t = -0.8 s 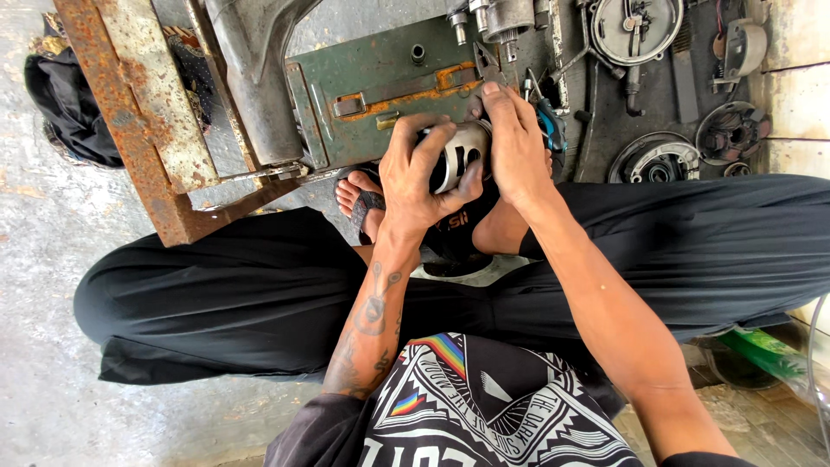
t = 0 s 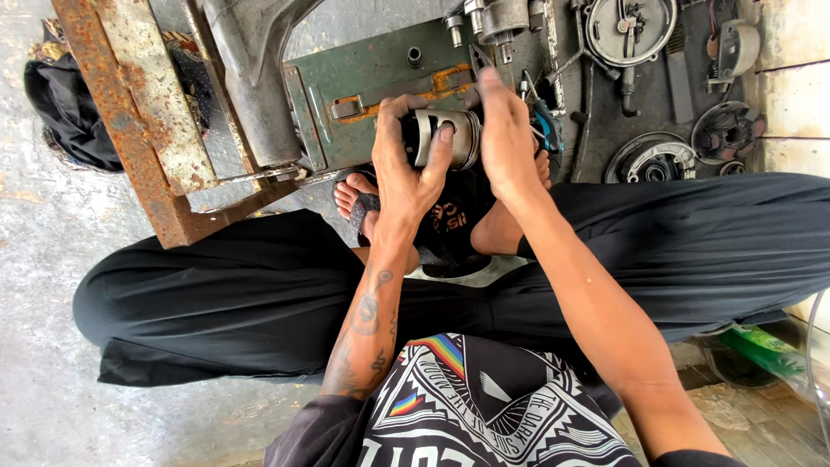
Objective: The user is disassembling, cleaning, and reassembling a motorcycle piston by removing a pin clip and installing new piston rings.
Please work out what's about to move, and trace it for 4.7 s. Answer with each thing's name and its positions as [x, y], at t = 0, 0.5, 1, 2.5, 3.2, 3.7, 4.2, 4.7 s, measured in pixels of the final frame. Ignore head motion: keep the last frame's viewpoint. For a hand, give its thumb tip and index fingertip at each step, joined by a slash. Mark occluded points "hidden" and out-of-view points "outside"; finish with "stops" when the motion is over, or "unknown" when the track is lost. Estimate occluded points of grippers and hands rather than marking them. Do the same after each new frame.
silver metal piston with rings: [445, 139] [442, 138] [435, 138] [417, 128] [424, 134] [425, 135] [415, 128] [402, 149]
left hand: [442, 130]/[419, 105] [439, 128]/[417, 106] [426, 120]/[411, 110] [415, 110]/[400, 103] [428, 114]/[411, 104] [417, 107]/[408, 116] [395, 101]/[390, 104] [380, 101]/[390, 120]
right hand: [488, 71]/[464, 112] [481, 93]/[474, 115] [489, 96]/[470, 115] [437, 158]/[439, 100] [451, 96]/[465, 117] [461, 106]/[461, 119] [472, 104]/[449, 98] [434, 169]/[434, 133]

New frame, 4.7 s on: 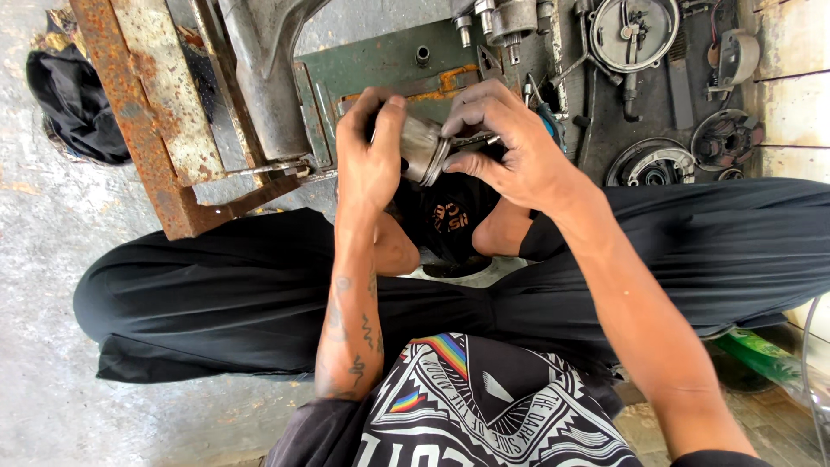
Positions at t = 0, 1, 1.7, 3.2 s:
silver metal piston with rings: [415, 147] [423, 138] [414, 133] [413, 119]
left hand: [395, 99]/[403, 118] [430, 97]/[427, 103] [401, 82]/[412, 91] [401, 99]/[402, 81]
right hand: [447, 167]/[447, 132] [444, 165]/[455, 157] [428, 166]/[444, 162] [434, 152]/[451, 148]

